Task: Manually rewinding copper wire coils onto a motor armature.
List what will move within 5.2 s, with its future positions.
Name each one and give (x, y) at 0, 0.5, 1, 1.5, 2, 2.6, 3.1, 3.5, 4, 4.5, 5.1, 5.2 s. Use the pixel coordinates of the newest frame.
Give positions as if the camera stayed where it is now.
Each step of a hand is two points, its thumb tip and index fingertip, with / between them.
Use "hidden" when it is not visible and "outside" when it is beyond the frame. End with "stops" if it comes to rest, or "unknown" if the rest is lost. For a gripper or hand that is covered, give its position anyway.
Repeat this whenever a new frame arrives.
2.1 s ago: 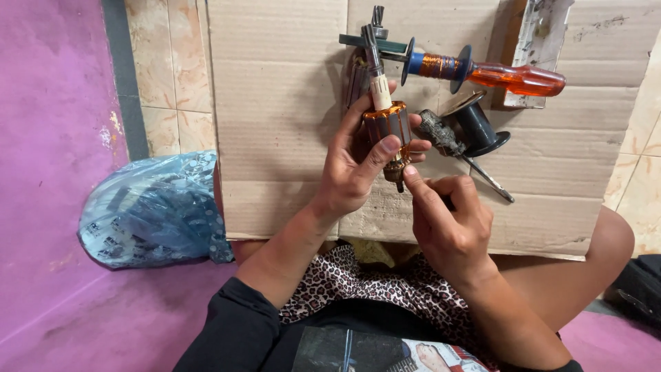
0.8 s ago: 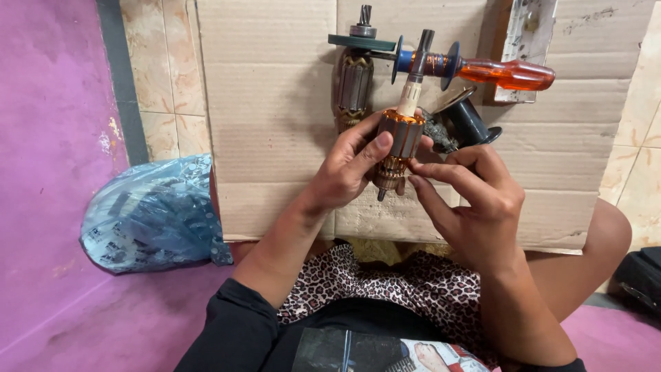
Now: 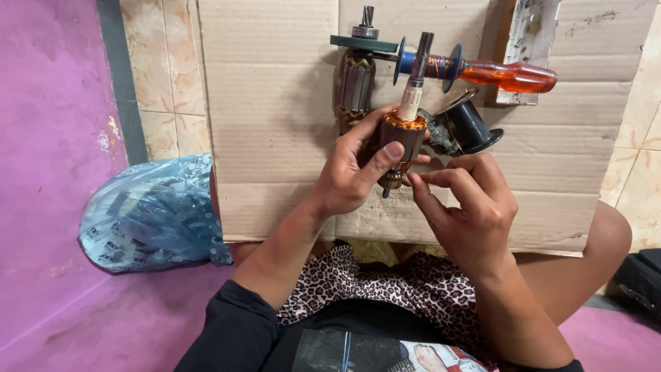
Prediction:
motor armature with bright copper windings and cream shaft sleeve: (401, 139) (408, 148) (413, 161) (413, 169) (414, 169) (410, 168) (389, 162) (380, 152) (377, 146) (371, 141) stops
left hand: (402, 148)/(413, 103) (402, 140)/(422, 116) (402, 157)/(429, 138) (410, 178)/(432, 165) (406, 173)/(435, 143) (391, 161)/(429, 139) (388, 151)/(410, 135) (377, 140)/(392, 124) (372, 137)/(381, 117) (362, 127)/(369, 111) (358, 127)/(365, 108) (356, 126)/(366, 106)
right hand: (419, 170)/(428, 177) (418, 171)/(427, 171) (429, 172)/(439, 168) (437, 167)/(455, 165) (442, 164)/(458, 164) (435, 169)/(445, 162) (408, 162)/(409, 159) (395, 177)/(383, 169) (399, 184)/(385, 170) (398, 188)/(379, 174) (400, 189)/(379, 180) (400, 187)/(379, 183)

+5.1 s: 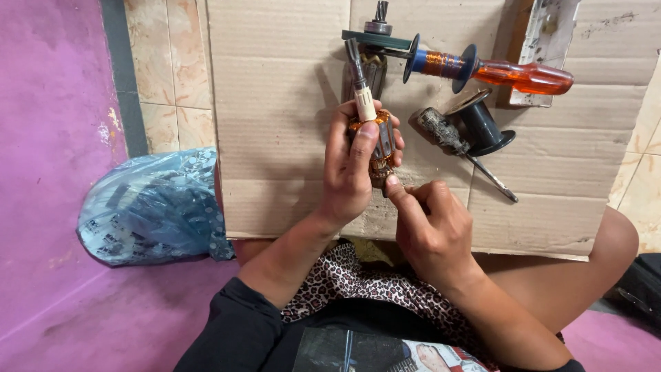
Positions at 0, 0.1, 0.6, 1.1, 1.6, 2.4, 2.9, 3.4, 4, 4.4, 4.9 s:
motor armature with bright copper windings and cream shaft sleeve: (378, 136) (378, 136) (384, 141) (394, 148) (385, 142) (393, 150) (406, 166) (412, 172) (412, 178) (410, 177) (399, 171)
left hand: (369, 124)/(376, 105) (367, 123)/(377, 103) (376, 123)/(390, 107) (396, 139)/(407, 116) (381, 128)/(392, 107) (397, 138)/(405, 117) (411, 144)/(429, 146) (413, 154)/(434, 153) (418, 162)/(436, 161) (420, 176)/(438, 167) (403, 153)/(419, 152)
right hand: (409, 189)/(387, 179) (408, 187)/(387, 182) (403, 186)/(401, 182) (414, 170)/(418, 172) (412, 174)/(417, 179) (416, 170)/(421, 175) (410, 181)/(424, 179) (426, 175)/(435, 172) (433, 170)/(442, 170) (434, 168)/(444, 171) (440, 162)/(421, 158)

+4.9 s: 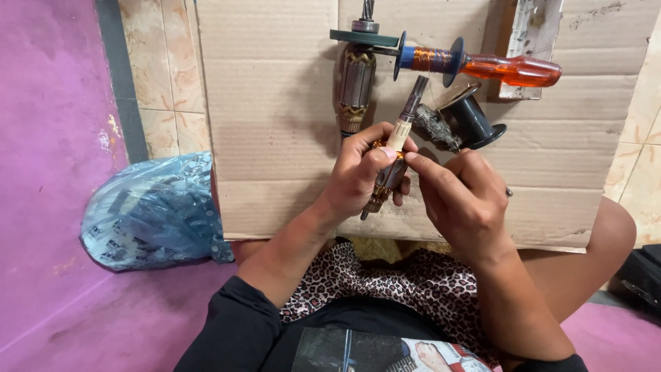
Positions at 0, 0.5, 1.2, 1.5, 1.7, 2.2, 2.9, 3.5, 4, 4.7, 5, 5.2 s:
motor armature with bright copper windings and cream shaft sleeve: (389, 169) (385, 165) (373, 164) (364, 159) (357, 156) (348, 152) (348, 149) (363, 151) (381, 166) (387, 171) (380, 163) (377, 161)
left hand: (393, 151)/(410, 149) (390, 148)/(398, 143) (350, 123)/(389, 137) (329, 117)/(375, 129) (321, 114)/(367, 126) (303, 115)/(351, 124) (305, 111)/(354, 120) (363, 150)/(384, 107) (389, 176)/(409, 142) (391, 163)/(413, 141) (382, 148)/(398, 135) (382, 145)/(396, 132)
right hand: (430, 159)/(411, 156) (407, 170)/(402, 168) (398, 179)/(391, 177) (390, 185)/(383, 180) (381, 189)/(376, 187) (375, 194)/(372, 192) (376, 193)/(371, 194) (413, 171)/(414, 169) (407, 179)/(425, 159) (414, 166)/(411, 163) (399, 171)/(392, 169) (392, 175)/(387, 170)

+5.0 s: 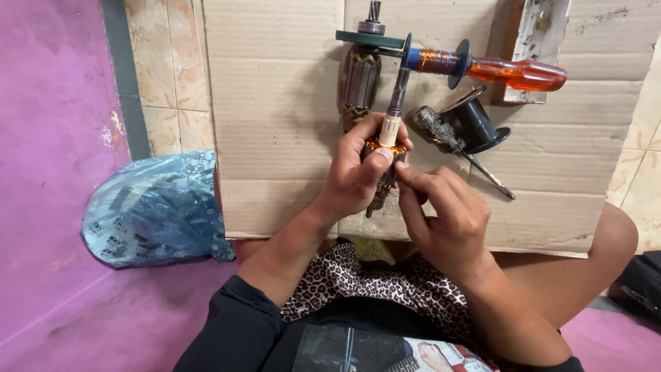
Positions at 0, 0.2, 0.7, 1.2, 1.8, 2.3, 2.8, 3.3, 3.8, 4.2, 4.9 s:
motor armature with bright copper windings and cream shaft sleeve: (385, 163) (383, 162) (380, 164) (380, 161) (377, 158) (368, 152) (362, 148) (367, 144) (375, 152) (387, 162) (400, 174)
left hand: (388, 149)/(404, 136) (388, 145)/(402, 133) (389, 154)/(393, 141) (380, 141)/(387, 128) (374, 132)/(384, 124) (360, 122)/(374, 114) (351, 118)/(365, 111) (358, 114)/(379, 100) (369, 119)/(394, 107) (389, 130)/(414, 117) (405, 141)/(434, 135)
right hand: (404, 172)/(397, 170) (397, 176)/(392, 171) (399, 176)/(396, 165) (391, 186)/(384, 177) (399, 186)/(386, 178) (390, 193)/(380, 187) (393, 195)/(374, 187) (402, 187)/(387, 187) (392, 183)/(394, 182) (395, 185)/(403, 183) (415, 177)/(427, 174)

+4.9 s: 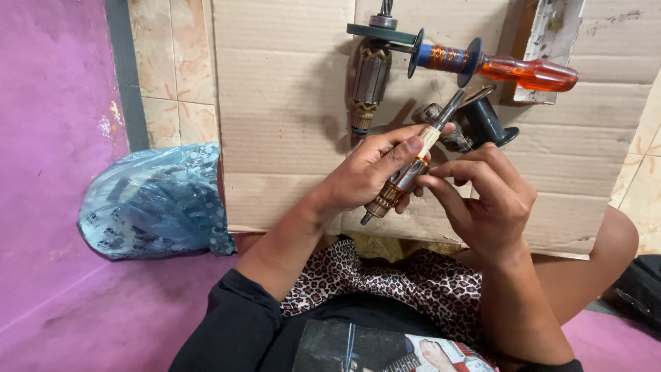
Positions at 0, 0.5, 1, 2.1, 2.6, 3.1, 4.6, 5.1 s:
motor armature with bright copper windings and cream shaft sleeve: (408, 172) (414, 174) (411, 176) (394, 159) (384, 148) (374, 139) (392, 149) (404, 159)
left hand: (414, 138)/(442, 133) (421, 142)/(425, 140) (417, 157)/(427, 149) (399, 139)/(410, 129) (387, 126)/(395, 114) (375, 116)/(377, 100) (391, 124)/(410, 110) (400, 129)/(428, 129)
right hand: (423, 174)/(435, 172) (434, 168)/(446, 165) (436, 165)/(451, 164) (435, 161)/(418, 155) (406, 174)/(394, 169) (398, 180)/(385, 171) (409, 179)/(409, 175) (412, 177)/(420, 176)

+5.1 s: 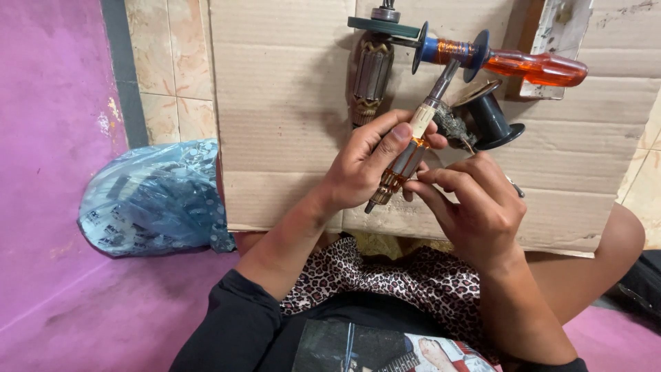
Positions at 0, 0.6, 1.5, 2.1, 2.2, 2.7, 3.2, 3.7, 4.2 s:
motor armature with bright copper windings and cream shaft sleeve: (407, 156) (413, 163) (419, 165) (414, 156) (415, 154) (410, 145) (396, 139) (387, 133) (382, 128)
left hand: (403, 125)/(432, 125) (417, 141)/(445, 135) (425, 130)/(456, 129) (421, 153)/(449, 125) (428, 154)/(451, 126) (411, 126)/(437, 103) (400, 112)/(410, 100) (377, 105)/(392, 89) (367, 100)/(383, 83)
right hand: (415, 175)/(424, 173) (435, 162)/(450, 155) (449, 146)/(458, 149) (451, 136)/(459, 138) (450, 134)/(461, 138) (456, 132)/(444, 129) (420, 153)/(416, 148) (406, 165)/(399, 164) (403, 177)/(393, 170)

